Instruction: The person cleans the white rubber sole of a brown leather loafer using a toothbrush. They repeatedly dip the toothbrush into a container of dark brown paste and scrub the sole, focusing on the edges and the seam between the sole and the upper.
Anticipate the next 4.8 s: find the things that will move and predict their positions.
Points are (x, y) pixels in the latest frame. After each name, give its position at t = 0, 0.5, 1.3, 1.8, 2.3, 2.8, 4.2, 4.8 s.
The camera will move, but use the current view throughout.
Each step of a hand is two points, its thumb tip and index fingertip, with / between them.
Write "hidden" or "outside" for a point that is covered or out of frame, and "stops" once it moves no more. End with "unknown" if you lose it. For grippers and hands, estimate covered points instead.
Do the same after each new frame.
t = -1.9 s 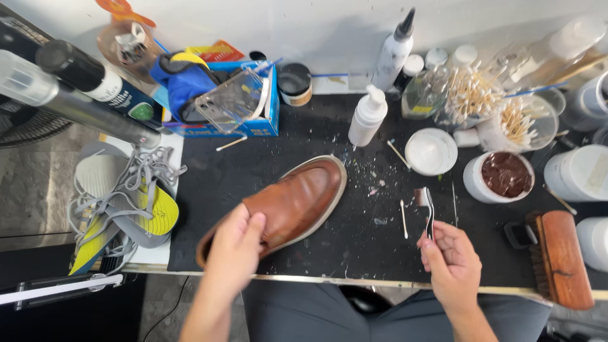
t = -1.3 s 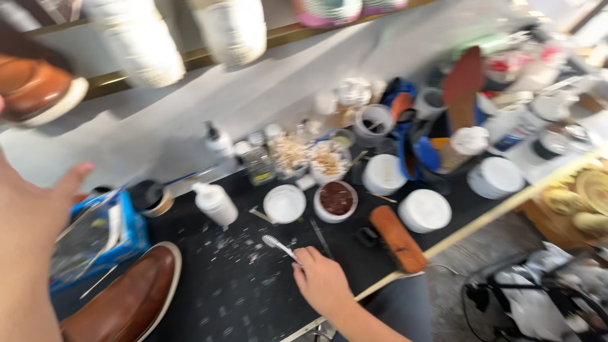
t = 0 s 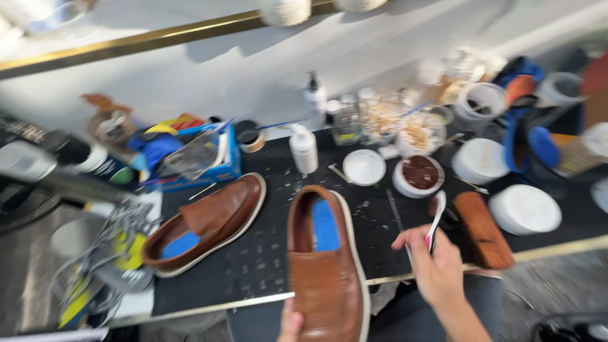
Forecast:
brown leather loafer: (206, 226) (206, 226) (109, 248) (109, 244) (118, 246) stops
brown leather loafer: (326, 271) (341, 250) (269, 235) (269, 235) (269, 235) (276, 238) (293, 221) (295, 221)
white and pink toothbrush: (433, 226) (413, 245) (350, 188) (361, 203) (367, 213) (367, 205) (407, 214) (425, 187)
left hand: (345, 315)/(342, 302) (324, 311)/(311, 280) (115, 288)/(90, 312) (123, 277)/(93, 289) (148, 270)/(122, 273) (233, 259)/(225, 259) (293, 259)/(275, 221) (300, 239)/(272, 225)
right hand: (415, 233)/(403, 243) (386, 277)/(402, 259) (331, 200)/(345, 203) (347, 218)/(357, 219) (344, 234)/(357, 227) (344, 223)/(357, 217) (404, 219)/(398, 215) (425, 195)/(428, 188)

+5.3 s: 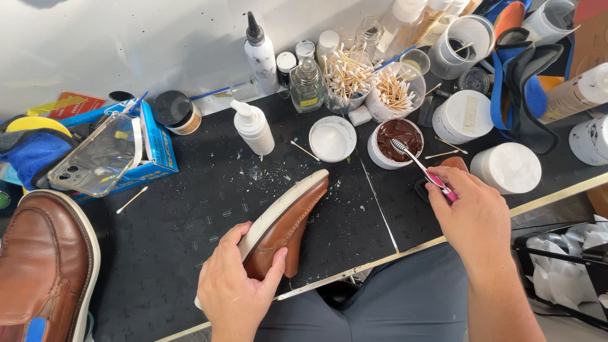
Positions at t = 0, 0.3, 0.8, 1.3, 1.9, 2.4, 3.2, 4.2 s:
brown leather loafer: (275, 233) (271, 234) (260, 235) stops
white and pink toothbrush: (427, 175) (428, 173) (325, 248) (318, 245) (323, 239) (337, 228) (313, 248) (311, 247)
right hand: (429, 186)/(431, 172) (430, 185)/(435, 170) (327, 257)/(328, 242) (323, 256)/(325, 242) (329, 246)/(330, 233) (332, 242)/(335, 229) (322, 256)/(323, 243) (318, 257)/(317, 245)

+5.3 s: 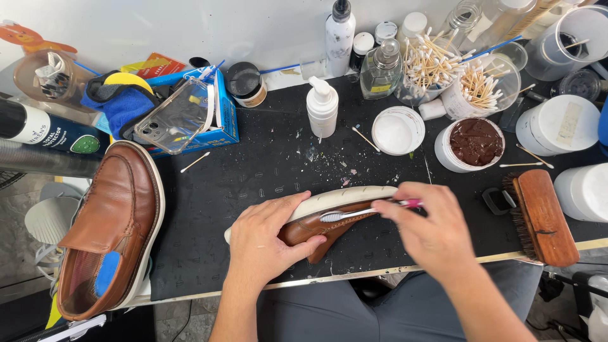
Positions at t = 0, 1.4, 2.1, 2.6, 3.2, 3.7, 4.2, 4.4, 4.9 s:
brown leather loafer: (313, 224) (314, 225) (318, 222) (333, 223) (336, 223) (319, 218) stops
white and pink toothbrush: (371, 210) (369, 208) (400, 219) (384, 225) (462, 197) (526, 166) (523, 165) (524, 165) (531, 162)
left hand: (323, 240)/(308, 193) (323, 241)/(309, 193) (328, 238)/(313, 192) (349, 237)/(311, 203) (346, 237)/(312, 203) (327, 231)/(308, 190) (332, 231)/(308, 191) (332, 231)/(308, 191) (341, 233)/(310, 192)
right hand: (399, 215)/(381, 205) (395, 210)/(379, 204) (410, 223)/(405, 215) (387, 234)/(391, 223) (461, 210)/(467, 197) (530, 181)/(528, 170) (527, 181)/(528, 170) (528, 180)/(532, 169) (535, 180)/(536, 169)

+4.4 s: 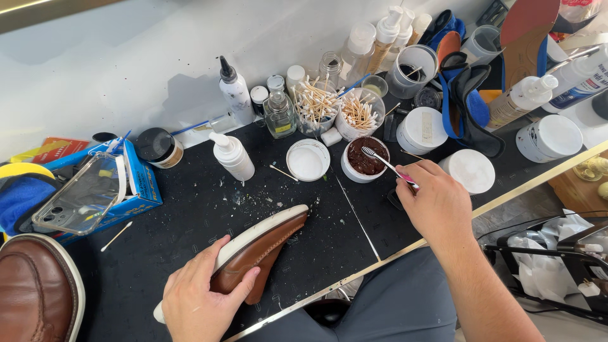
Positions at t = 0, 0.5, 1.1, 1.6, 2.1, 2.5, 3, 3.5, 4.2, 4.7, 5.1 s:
white and pink toothbrush: (393, 170) (397, 167) (307, 248) (320, 225) (325, 215) (326, 214) (324, 230) (328, 233) (330, 234) (310, 242) (331, 230)
left hand: (257, 270)/(226, 238) (265, 270)/(228, 239) (262, 266)/(229, 241) (264, 267)/(231, 240) (265, 265)/(232, 239) (265, 266)/(231, 240) (266, 265)/(231, 241) (268, 259)/(233, 236) (266, 255)/(232, 233) stops
right hand: (399, 181)/(400, 171) (403, 180)/(402, 172) (316, 256)/(313, 243) (330, 229)/(325, 220) (331, 217)/(326, 209) (335, 217)/(328, 210) (329, 232)/(326, 222) (329, 238)/(331, 228) (329, 243)/(333, 230) (314, 253)/(315, 240) (332, 240)/(334, 227)

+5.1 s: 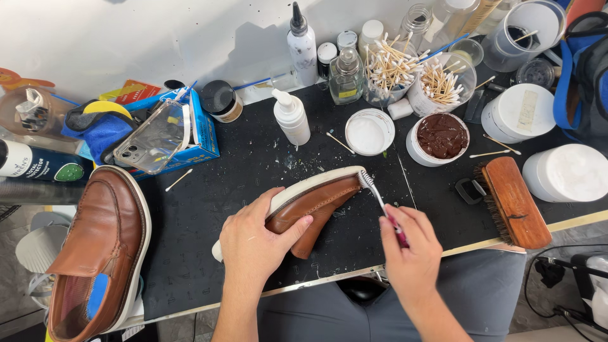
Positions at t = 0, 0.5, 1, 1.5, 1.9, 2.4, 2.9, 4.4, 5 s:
brown leather loafer: (293, 214) (295, 215) (300, 218) (299, 216) (298, 215) (297, 219) (286, 230) (293, 230) (292, 230)
white and pink toothbrush: (385, 209) (363, 216) (339, 229) (347, 220) (338, 222) (355, 213) (378, 204) (332, 239) (344, 222)
left hand: (312, 219)/(282, 191) (314, 220)/(283, 194) (319, 222)/(283, 197) (317, 221)/(282, 197) (317, 221)/(279, 196) (310, 228)/(279, 189) (294, 234)/(265, 204) (310, 263)/(269, 208) (310, 264)/(268, 205)
right hand: (384, 220)/(389, 206) (364, 227)/(369, 214) (345, 239)/(348, 226) (348, 230)/(352, 217) (343, 233)/(345, 220) (357, 225)/(360, 214) (381, 218)/(383, 205) (343, 246)/(336, 233) (348, 237)/(342, 225)

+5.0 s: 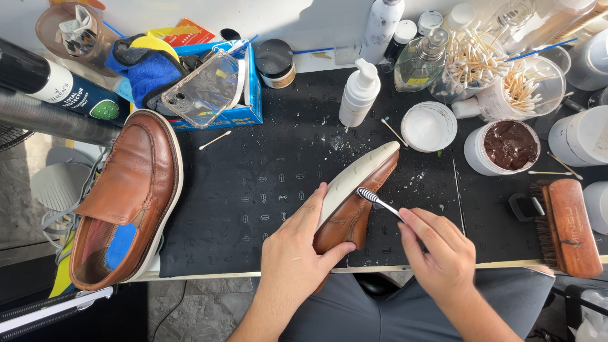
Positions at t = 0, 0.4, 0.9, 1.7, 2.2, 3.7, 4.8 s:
brown leather loafer: (342, 213) (327, 207) (330, 210) (329, 208) (329, 210) (332, 211) (337, 211)
white and pink toothbrush: (398, 214) (485, 187) (538, 190) (421, 217) (395, 199) (377, 212) (409, 205)
left hand: (356, 251)/(320, 183) (332, 234)/(297, 169) (348, 238)/(300, 166) (343, 236)/(300, 167) (348, 240)/(300, 170) (351, 244)/(304, 171) (354, 245)/(310, 175)
right hand: (398, 230)/(398, 217) (481, 197)/(487, 187) (540, 203)/(545, 191) (423, 228)/(427, 211) (400, 214)/(402, 199) (379, 220)/(381, 210) (412, 221)/(415, 207)

